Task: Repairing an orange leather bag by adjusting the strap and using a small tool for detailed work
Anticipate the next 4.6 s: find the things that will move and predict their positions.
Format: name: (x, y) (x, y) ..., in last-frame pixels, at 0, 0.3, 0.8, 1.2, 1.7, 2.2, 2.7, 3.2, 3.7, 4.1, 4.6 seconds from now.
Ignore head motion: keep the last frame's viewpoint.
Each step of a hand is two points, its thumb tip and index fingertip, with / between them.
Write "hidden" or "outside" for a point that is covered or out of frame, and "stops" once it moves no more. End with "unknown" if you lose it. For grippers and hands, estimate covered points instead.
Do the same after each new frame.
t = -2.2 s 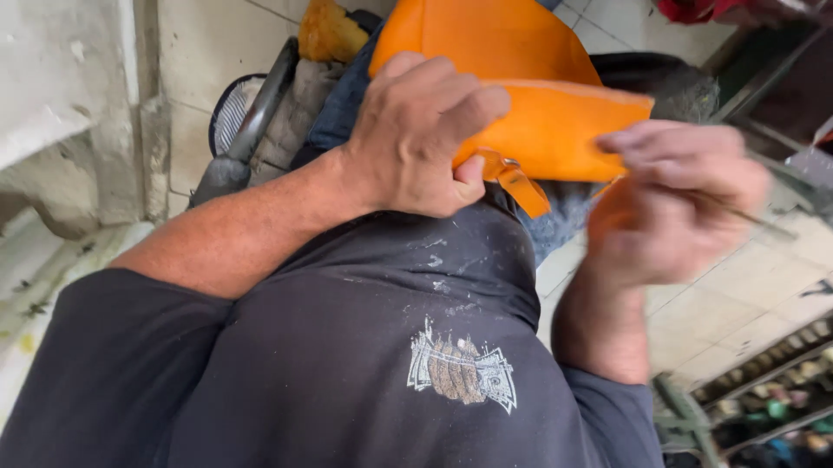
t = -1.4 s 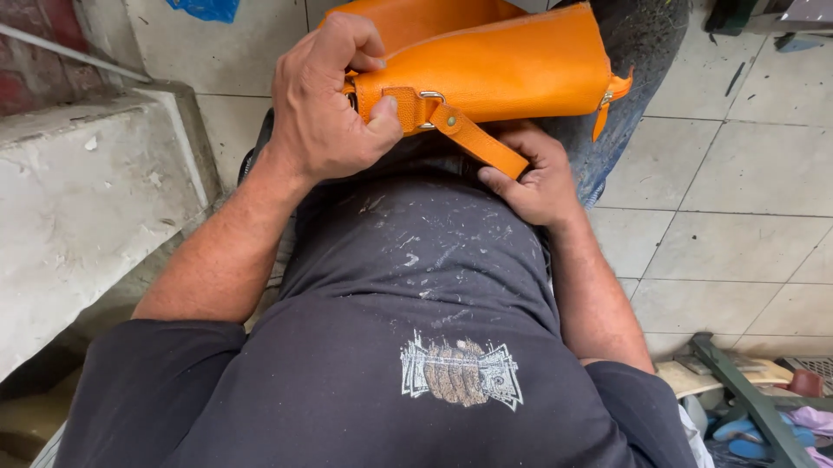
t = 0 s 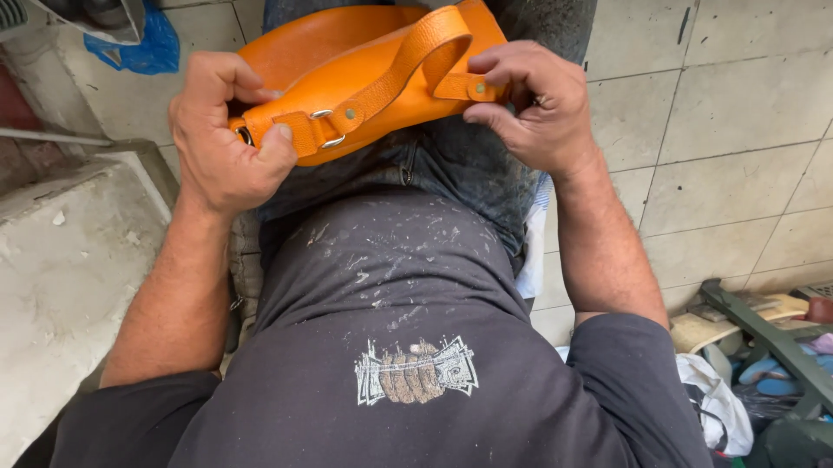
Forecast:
orange leather bag body: (325, 55) (340, 50) (338, 48) (332, 51) (333, 81) (375, 102) (395, 113) (382, 110) (388, 98) (369, 91) (396, 91)
orange leather flap with clasp: (377, 97) (390, 88) (383, 84) (376, 84) (364, 122) (392, 151) (423, 134) (409, 136) (397, 138) (349, 117) (367, 119)
orange leather handle strap: (436, 32) (432, 20) (417, 10) (407, 3) (405, 1) (447, 54) (457, 16) (459, 13) (449, 18) (416, 32) (386, 72)
thin wooden stick tool: hidden (547, 103) (542, 119) (514, 124) (539, 162) (550, 220) (581, 173) (585, 173) (563, 197) (553, 202) (572, 189)
left hand: (276, 135)/(252, 92) (271, 129)/(247, 86) (265, 117)/(240, 83) (260, 110)/(235, 79) (237, 114)/(210, 62) (272, 135)/(253, 77) (279, 112)/(274, 68) (276, 114)/(269, 87) (292, 122)/(286, 70) (520, 161)/(514, 128) (525, 173)/(508, 166)
right hand: (462, 109)/(491, 85) (473, 111)/(501, 73) (483, 109)/(496, 80) (468, 106)/(489, 74) (494, 117)/(513, 109) (514, 177)/(538, 165) (521, 156)/(549, 124) (523, 153)/(547, 128) (514, 159)/(535, 146) (512, 160)/(532, 154) (515, 158)/(549, 126)

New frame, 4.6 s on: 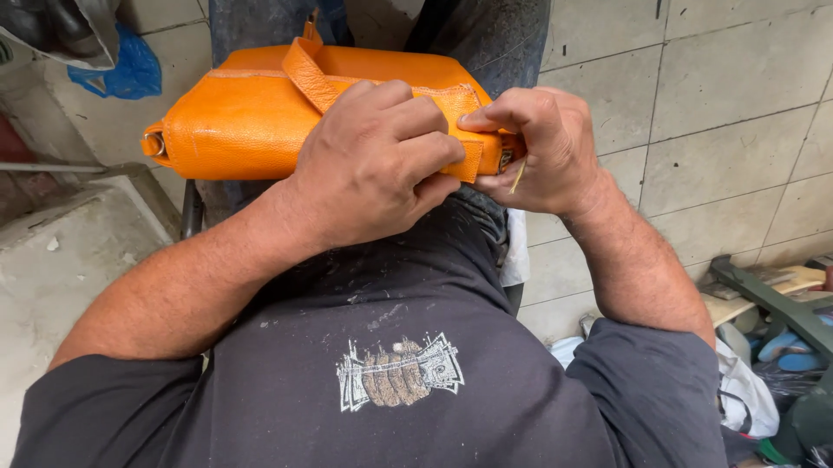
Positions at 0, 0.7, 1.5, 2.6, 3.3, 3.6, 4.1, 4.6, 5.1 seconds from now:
orange leather flap with clasp: (299, 124) (305, 129) (311, 114) (316, 129) (320, 133) (319, 129) stops
orange leather handle strap: (307, 75) (307, 83) (303, 74) (317, 93) stops
thin wooden stick tool: (518, 175) (525, 157) (539, 144) (516, 157) (516, 154) stops
left hand: (465, 163)/(445, 157) (462, 155)/(438, 157) (464, 144)/(448, 151) (465, 152)/(443, 165) (478, 158)/(447, 167) (475, 151)/(450, 166) (474, 151)/(449, 166) (471, 154)/(445, 164) (472, 159)/(443, 165)
right hand: (461, 150)/(485, 114) (466, 158)/(485, 115) (464, 139)/(481, 123) (461, 152)/(466, 137) (472, 152)/(472, 141) (468, 148)/(465, 136) stops

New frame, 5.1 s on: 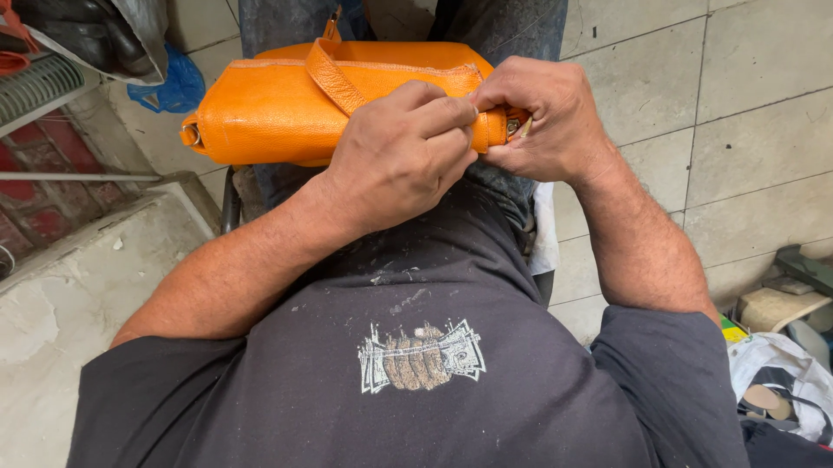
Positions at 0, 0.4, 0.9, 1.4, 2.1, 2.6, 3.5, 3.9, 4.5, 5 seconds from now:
orange leather bag body: (345, 85) (349, 80) (351, 76) (348, 76) (349, 76) (348, 75) (349, 74) (355, 64) (355, 65) (349, 81)
orange leather flap with clasp: (332, 114) (336, 108) (337, 111) (340, 110) (342, 101) (341, 100) (339, 99) (341, 95) (340, 96) (337, 84)
orange leather handle strap: (328, 78) (335, 73) (335, 71) (336, 70) (334, 63) (333, 62) (334, 61) (337, 59) (337, 58) (339, 42)
thin wooden stick tool: (526, 127) (534, 124) (527, 124) (521, 128) (627, 100) (559, 114) (552, 94) (532, 82) (540, 85) (534, 172)
left hand: (481, 136)/(453, 145) (467, 139)/(484, 102) (463, 136)/(478, 91) (474, 121)/(465, 130) (466, 125)/(459, 131) (464, 125)/(454, 132) (466, 125)/(454, 131) (467, 122)/(459, 125) (468, 123)/(457, 124) (471, 109)/(456, 107)
right hand: (477, 131)/(473, 118) (473, 128)/(483, 112) (477, 126)/(480, 112) (484, 130)/(479, 114) (613, 87)/(568, 102) (518, 111)/(521, 115) (519, 94)/(523, 93) (505, 92)/(512, 82) (513, 92)/(505, 95) (508, 149)/(528, 163)

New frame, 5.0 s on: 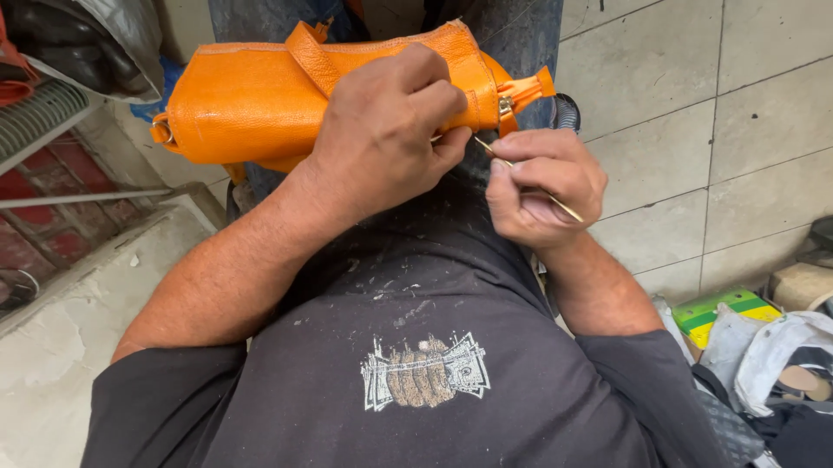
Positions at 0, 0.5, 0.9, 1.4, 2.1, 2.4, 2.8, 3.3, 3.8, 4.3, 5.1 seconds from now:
orange leather bag body: (325, 97) (319, 112) (315, 113) (319, 116) (316, 114) (314, 114) (311, 112) (314, 115) (318, 112) (310, 104) (311, 106)
orange leather handle strap: (310, 58) (311, 53) (309, 55) (310, 54) (310, 53) (308, 53) (307, 55) (308, 53) (308, 50) (304, 37) (305, 38)
thin wooden stick tool: (527, 179) (506, 175) (507, 178) (501, 179) (517, 167) (525, 157) (531, 104) (535, 48) (514, 29) (556, 145) (510, 162)
left hand: (458, 115)/(440, 116) (459, 106)/(448, 102) (456, 107)/(447, 106) (458, 104)/(447, 109) (456, 106)/(444, 107) (459, 109)/(441, 111) (464, 110)/(439, 114) (466, 111)/(444, 114) (468, 113)/(448, 111) (464, 97)/(443, 93) (454, 96)/(447, 91)
right hand: (498, 157)/(519, 171) (480, 146)/(496, 169) (483, 149)/(492, 170) (478, 150)/(488, 170) (497, 138)/(507, 162) (502, 128)/(510, 151) (502, 91)/(511, 93) (501, 69)/(531, 30) (491, 66)/(492, 40) (517, 124)/(539, 140) (486, 135)/(502, 157)

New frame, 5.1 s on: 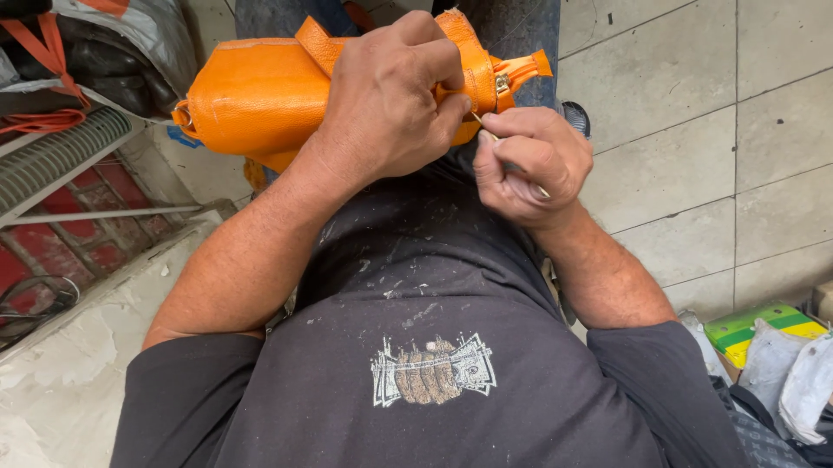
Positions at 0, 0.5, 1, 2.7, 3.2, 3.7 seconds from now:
orange leather bag body: (323, 107) (317, 107) (362, 140) (361, 88) (357, 93) (283, 110)
orange leather flap with clasp: (323, 94) (316, 80) (320, 73) (342, 50) (302, 78) (342, 62)
orange leather handle strap: (316, 45) (304, 30) (236, 4) hidden hidden hidden
thin wooden stick tool: (510, 153) hidden hidden (374, 143) hidden hidden
left hand: (456, 94)/(449, 89) (455, 95)/(444, 76) (366, 60)/(335, 24) unknown
right hand: (486, 129)/(502, 148) (524, 87)/(522, 66) (471, 77)/(481, 52) (372, 105)/(361, 100) outside outside

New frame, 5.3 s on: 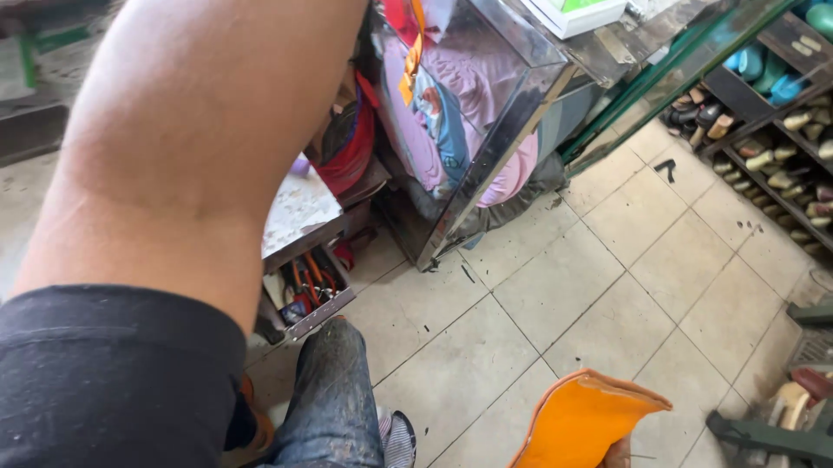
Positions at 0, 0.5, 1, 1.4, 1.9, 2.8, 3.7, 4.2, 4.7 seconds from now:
orange leather flap with clasp: (579, 423) (499, 385) (221, 306) (122, 321) (122, 314) (122, 314) (122, 314) (122, 314) hidden
orange leather handle strap: hidden hidden hidden outside (4, 461) (129, 311) (186, 275) stops
thin wooden stick tool: (640, 456) (581, 397) (335, 291) (170, 219) (220, 202) (224, 213) (224, 213) (224, 213) hidden
right hand: (601, 399)/(596, 370) (562, 385)/(546, 341) (304, 273)/(305, 259) (163, 246)/(170, 247) (226, 219)/(228, 210) (179, 229)/(166, 233) (396, 307)/(400, 314) (735, 294)/(736, 291) outside

